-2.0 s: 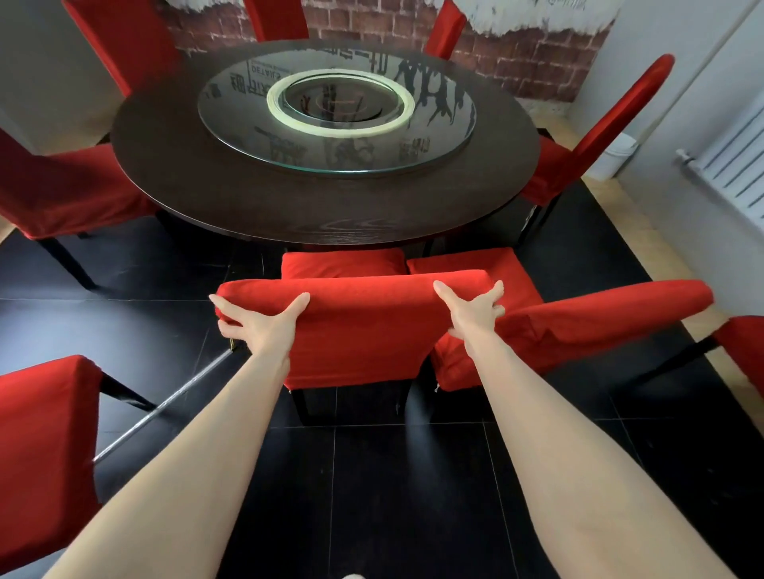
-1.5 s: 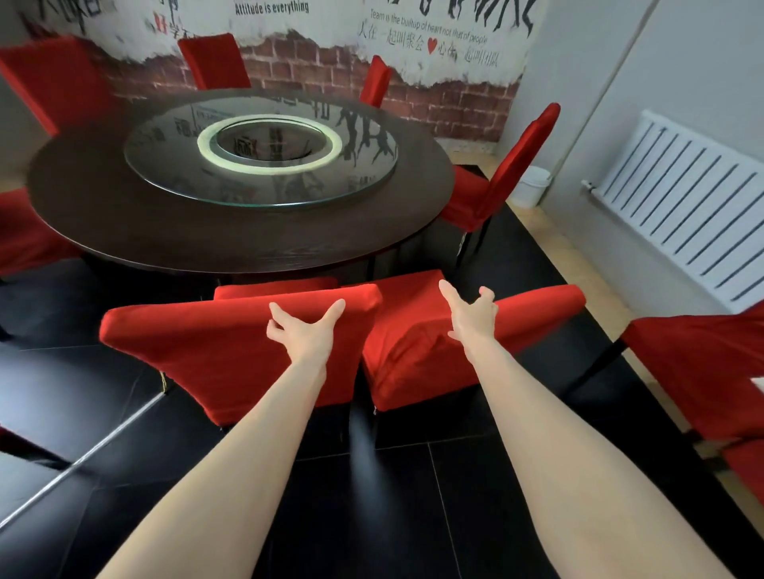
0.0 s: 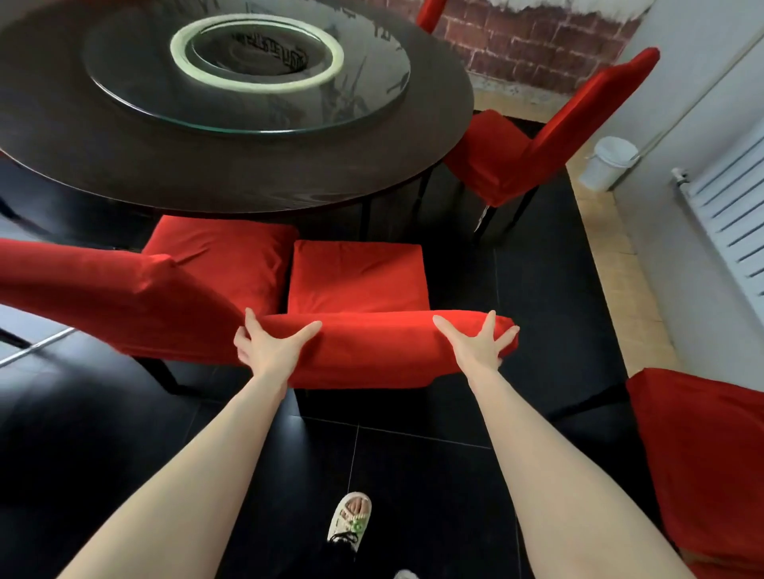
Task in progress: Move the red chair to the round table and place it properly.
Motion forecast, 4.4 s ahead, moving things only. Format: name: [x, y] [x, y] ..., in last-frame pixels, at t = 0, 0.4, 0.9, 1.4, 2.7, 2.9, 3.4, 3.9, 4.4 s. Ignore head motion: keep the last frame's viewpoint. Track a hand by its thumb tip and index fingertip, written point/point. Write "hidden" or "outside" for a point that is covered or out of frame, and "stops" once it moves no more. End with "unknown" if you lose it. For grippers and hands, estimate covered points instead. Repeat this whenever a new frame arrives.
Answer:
red covered chair: [368, 322] [376, 322] [389, 315] [399, 311] [435, 262] [438, 260] [448, 249] [447, 232] [448, 226]
left hand: [318, 317]/[247, 307] [338, 326]/[247, 311] [361, 324]/[269, 311] [378, 319]/[283, 309] [421, 271]/[341, 269] [424, 269]/[344, 268] [434, 261]/[355, 262] [432, 242]/[358, 243] [433, 237]/[361, 239]
right hand: [433, 314]/[492, 309] [437, 321]/[496, 307] [453, 310]/[506, 292] [462, 303]/[511, 285] [488, 248]/[523, 229] [489, 245]/[523, 226] [493, 235]/[524, 216] [489, 219]/[518, 200] [488, 213]/[515, 194]

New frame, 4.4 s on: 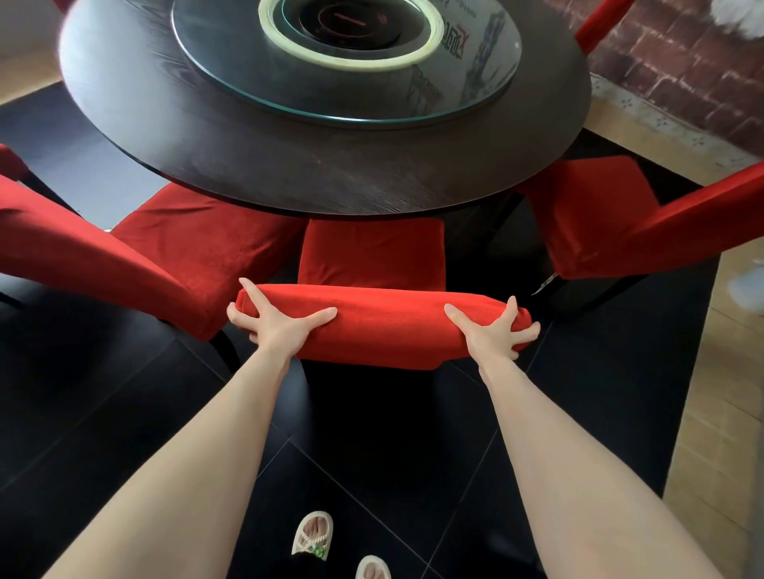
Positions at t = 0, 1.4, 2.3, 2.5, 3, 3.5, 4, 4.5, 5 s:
red covered chair: [376, 301] [380, 301] [380, 301] [381, 300] [388, 304] outside stops
left hand: [336, 308]/[244, 274] [351, 308]/[259, 280] [349, 312]/[265, 282] [349, 313]/[266, 283] [356, 318]/[276, 296] [510, 244]/[425, 221] outside outside outside
right hand: [443, 305]/[510, 294] [458, 300]/[521, 286] [454, 303]/[528, 289] [455, 304]/[529, 289] [468, 306]/[533, 290] [624, 250]/[662, 250] outside outside outside

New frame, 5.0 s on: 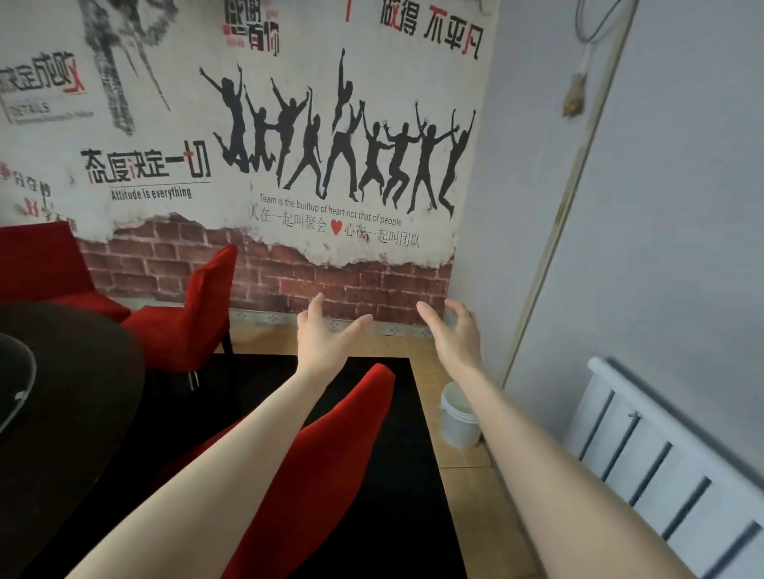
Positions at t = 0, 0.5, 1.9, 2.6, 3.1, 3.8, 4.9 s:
red covered chair: [313, 478] [313, 478] [275, 483] [276, 499] [280, 510] [278, 511] [289, 526]
left hand: [368, 312]/[320, 288] [354, 324]/[302, 321] [284, 430]/[231, 474] [318, 446]/[276, 500] [343, 453]/[311, 513] [349, 455]/[324, 511] [391, 448]/[384, 507]
right hand: [420, 299]/[443, 294] [393, 307]/[399, 301] [355, 378]/[364, 368] [369, 380]/[371, 372] [377, 379]/[375, 371] [377, 380]/[374, 371] [386, 374]/[371, 359]

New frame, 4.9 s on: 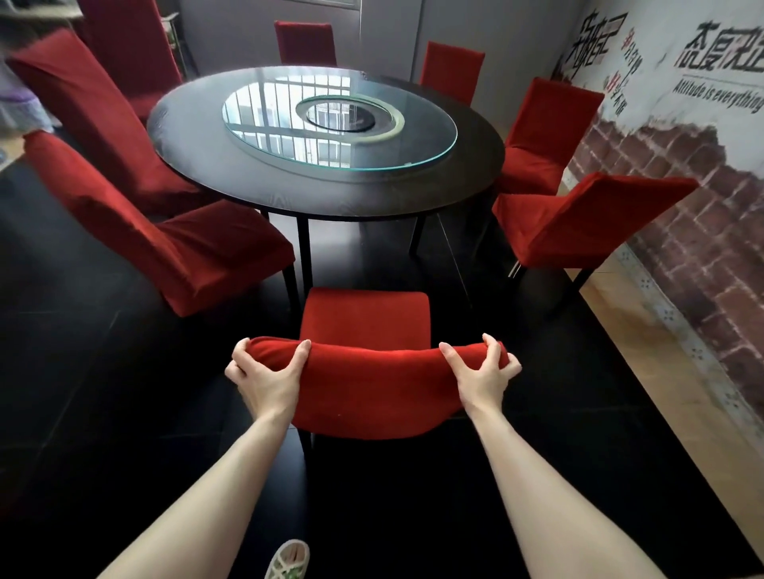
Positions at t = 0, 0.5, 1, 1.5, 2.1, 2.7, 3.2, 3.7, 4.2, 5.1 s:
red covered chair: [370, 363] [376, 351] [355, 303] [348, 267] [346, 247] [352, 234] [356, 231] [357, 230] [354, 228] [346, 231]
left hand: [310, 340]/[252, 338] [323, 316]/[253, 320] [294, 273]/[234, 278] [299, 241]/[248, 241] [304, 225]/[260, 230] [311, 214]/[271, 223] [312, 210]/[276, 223] [315, 209]/[280, 222] [313, 208]/[278, 220] [307, 212]/[269, 222]
right hand: [441, 343]/[481, 332] [437, 330]/[484, 322] [404, 288]/[446, 284] [397, 253]/[438, 252] [396, 233]/[435, 233] [401, 219]/[437, 220] [404, 216]/[438, 218] [407, 214]/[440, 216] [405, 213]/[437, 214] [400, 215]/[435, 215]

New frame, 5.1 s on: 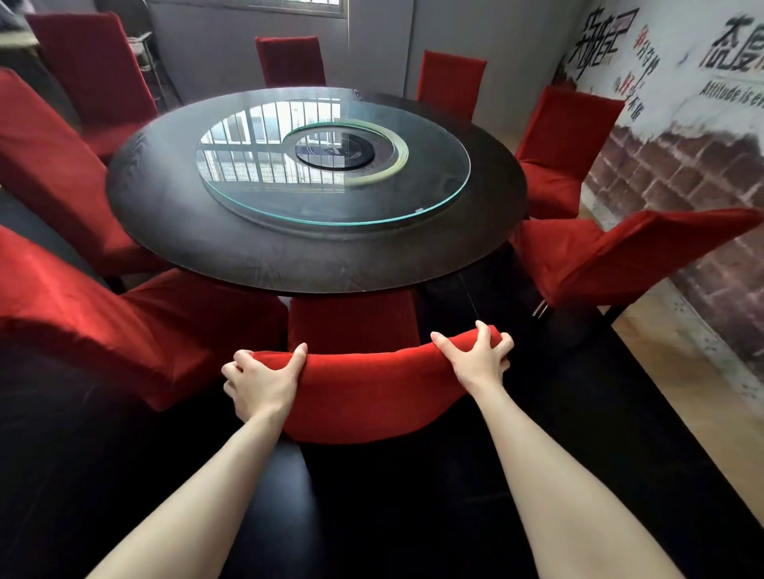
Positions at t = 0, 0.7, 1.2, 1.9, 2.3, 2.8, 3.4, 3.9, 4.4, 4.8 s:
red covered chair: [361, 370] [343, 348] stops
left hand: [302, 342]/[251, 356] [403, 275]/[362, 269] [660, 203]/[607, 192] outside outside/[746, 139] [715, 160]/[681, 163] [671, 199]/[642, 206] [663, 208]/[634, 211] [662, 208]/[632, 211] [666, 211]/[639, 215]
right hand: [433, 332]/[476, 320] [526, 275]/[553, 277] [763, 211]/outside outside outside outside [735, 195]/[738, 197] [719, 208]/[726, 209] [721, 209]/[727, 211] [725, 212]/[728, 218]

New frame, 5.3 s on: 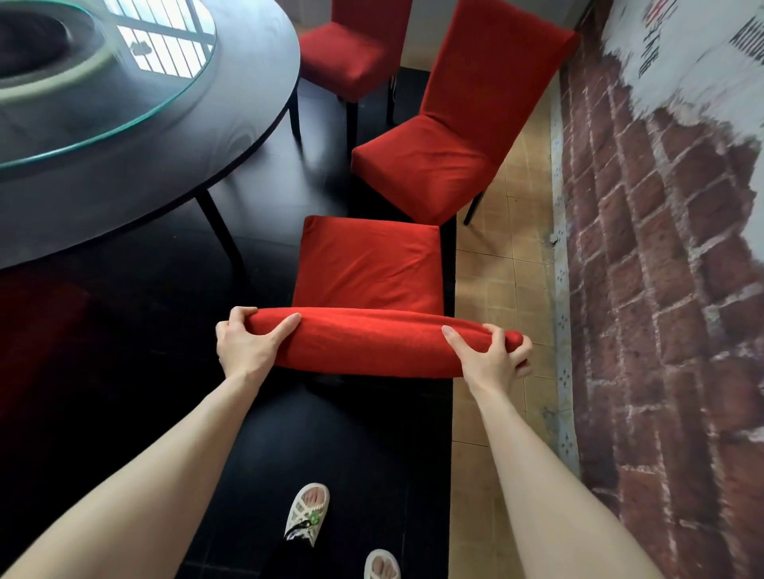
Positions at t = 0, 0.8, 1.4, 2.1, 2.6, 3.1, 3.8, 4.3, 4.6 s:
red covered chair: [372, 316] [365, 340] [360, 351] [364, 377] [359, 369] [354, 371] [316, 367] [265, 359] [244, 355]
left hand: [297, 313]/[260, 308] [308, 380]/[264, 381] [330, 417]/[286, 430] [392, 486]/[351, 518] [368, 467]/[329, 497] [348, 470]/[309, 500] [264, 466]/[224, 497] [187, 447]/[109, 493] [146, 432]/[57, 484]
right hand: [445, 327]/[478, 329] [464, 356]/[491, 345] [476, 357]/[496, 339] [501, 361]/[509, 325] [487, 353]/[497, 307] [474, 351]/[488, 313] [412, 349]/[435, 313] [331, 341]/[362, 305] [293, 335]/[330, 299]

